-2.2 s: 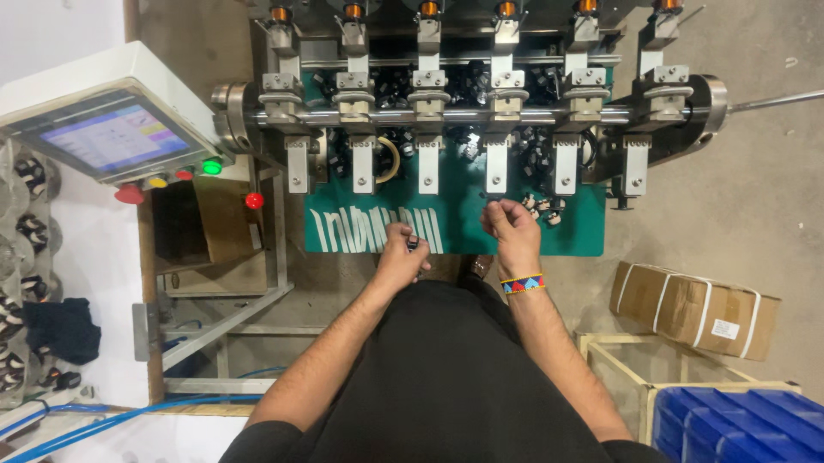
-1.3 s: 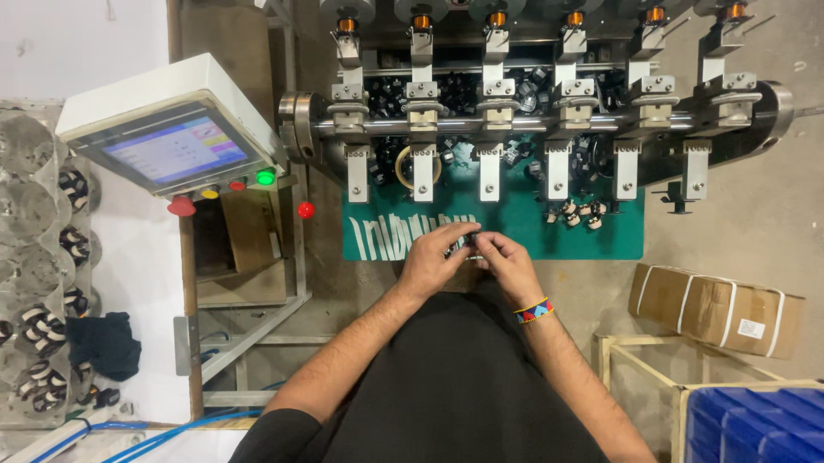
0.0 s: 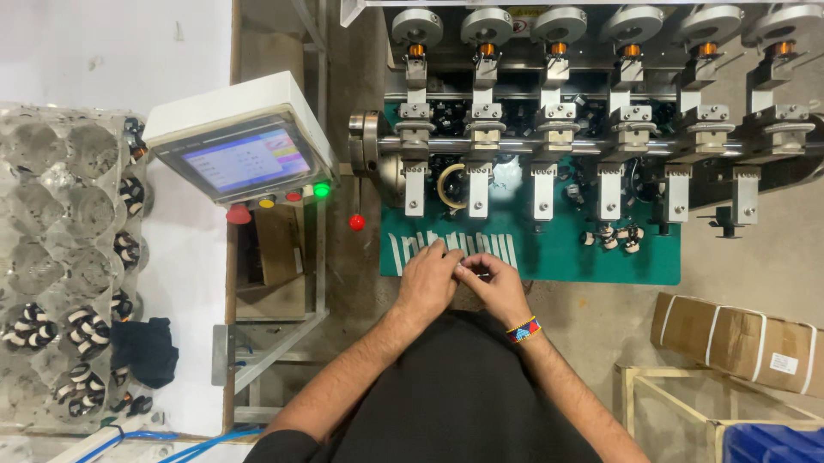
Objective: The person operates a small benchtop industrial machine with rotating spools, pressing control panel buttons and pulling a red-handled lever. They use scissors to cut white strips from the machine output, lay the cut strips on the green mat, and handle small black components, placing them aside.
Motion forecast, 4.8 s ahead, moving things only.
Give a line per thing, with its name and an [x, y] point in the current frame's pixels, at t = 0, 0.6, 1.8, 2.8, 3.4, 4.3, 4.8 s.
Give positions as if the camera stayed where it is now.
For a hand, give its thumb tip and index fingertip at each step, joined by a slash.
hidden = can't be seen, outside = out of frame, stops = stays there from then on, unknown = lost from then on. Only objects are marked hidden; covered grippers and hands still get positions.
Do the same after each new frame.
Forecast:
rotating steel bar with six spool arms: [590, 148] [590, 148] [590, 148] [575, 170] [565, 159] [590, 147] [590, 147]
black plastic bobbin: hidden [417, 254] [411, 227] hidden [415, 51] stops
black plastic bobbin: [482, 273] [466, 240] [486, 44] stops
left hand: [453, 276]/[459, 257] [428, 265]/[428, 244] [373, 246]/[375, 242] [354, 196]/[364, 203] [301, 196]/[319, 187] stops
right hand: [460, 272]/[463, 266] [480, 247]/[471, 250] [429, 237]/[422, 240] outside [768, 128]/[760, 123] [750, 138]/[751, 127] [662, 164]/[667, 152]

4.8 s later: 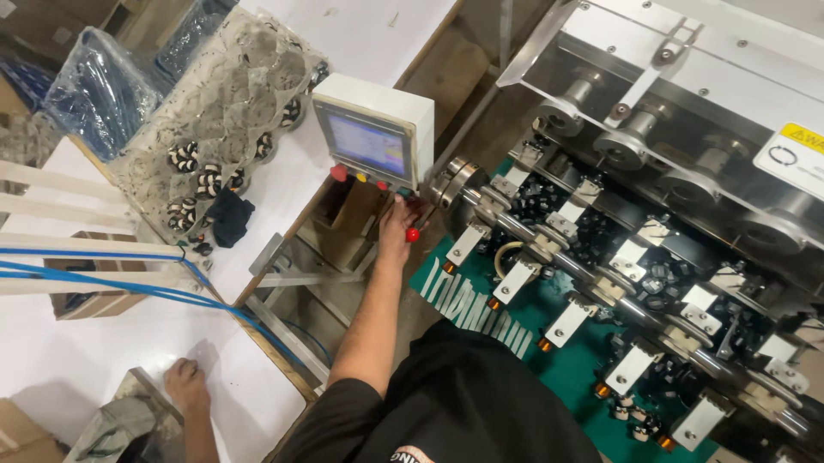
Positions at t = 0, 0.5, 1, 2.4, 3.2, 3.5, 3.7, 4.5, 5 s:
left hand: [398, 191]/[416, 190] [365, 179]/[385, 181] [369, 179]/[381, 191] [369, 186]/[382, 185] [370, 187]/[386, 187] [369, 186]/[385, 187] [369, 186]/[385, 188] [369, 186]/[384, 186] [394, 197]/[400, 195]
right hand: [744, 392]/[761, 385] [585, 395]/[596, 391] [529, 431]/[542, 424] [525, 405]/[538, 404] [531, 407]/[539, 406] stops

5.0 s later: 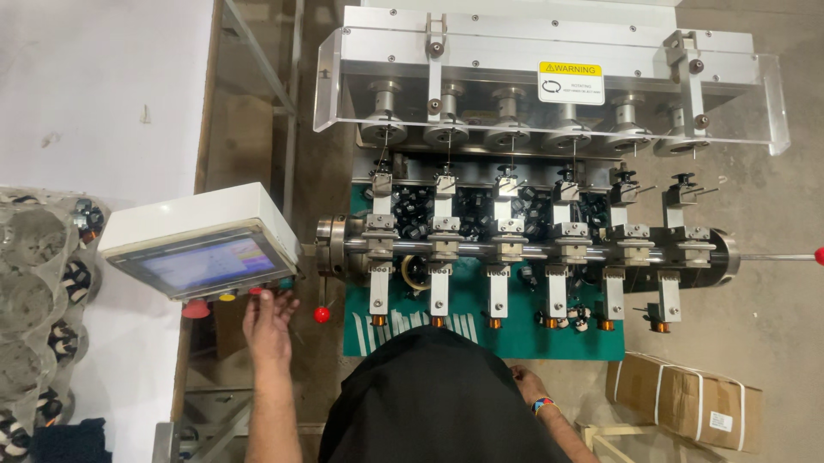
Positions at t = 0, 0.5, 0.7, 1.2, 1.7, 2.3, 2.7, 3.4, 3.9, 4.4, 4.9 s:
bunch of white-taped black coils: [566, 318] [566, 318] [566, 318] [566, 318] [566, 318] [566, 318] [566, 318] [551, 304] [558, 315] stops
left hand: [263, 289]/[267, 283] [287, 286]/[285, 276] [287, 285]/[285, 274] [289, 285]/[284, 276] [322, 324]/[326, 324] [358, 359]/[365, 353] [405, 355]/[399, 359] [414, 424]/[408, 436] [412, 432]/[415, 442] [410, 437]/[408, 442] [418, 435]/[413, 438]
right hand: [497, 365]/[498, 360] [499, 364]/[498, 356] [498, 362]/[497, 360] [497, 369]/[496, 358] [496, 369]/[498, 361] [524, 382]/[519, 378] [553, 375]/[568, 376] [528, 328]/[530, 310] [550, 336]/[551, 315] [559, 333]/[560, 309] [558, 331]/[564, 303]

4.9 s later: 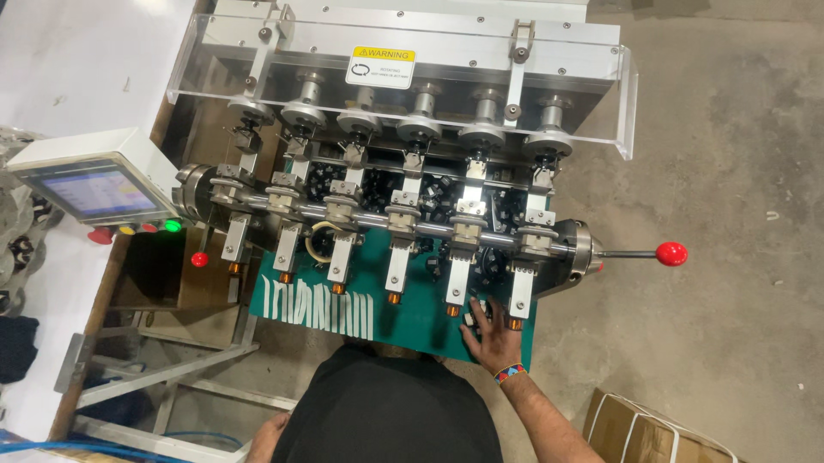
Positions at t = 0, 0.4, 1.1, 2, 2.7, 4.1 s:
bunch of white-taped black coils: [478, 314] [477, 313] [475, 314] [466, 310] [468, 310] [223, 353]
left hand: [306, 405]/[307, 409] [305, 406]/[303, 415] [305, 406]/[307, 411] [308, 408]/[303, 415] [308, 401]/[304, 412] [194, 407]/[211, 406]
right hand: [465, 330]/[473, 302] [461, 328]/[474, 301] [464, 326]/[473, 303] [453, 318]/[466, 310] [455, 314]/[468, 307] [184, 363]/[197, 360]

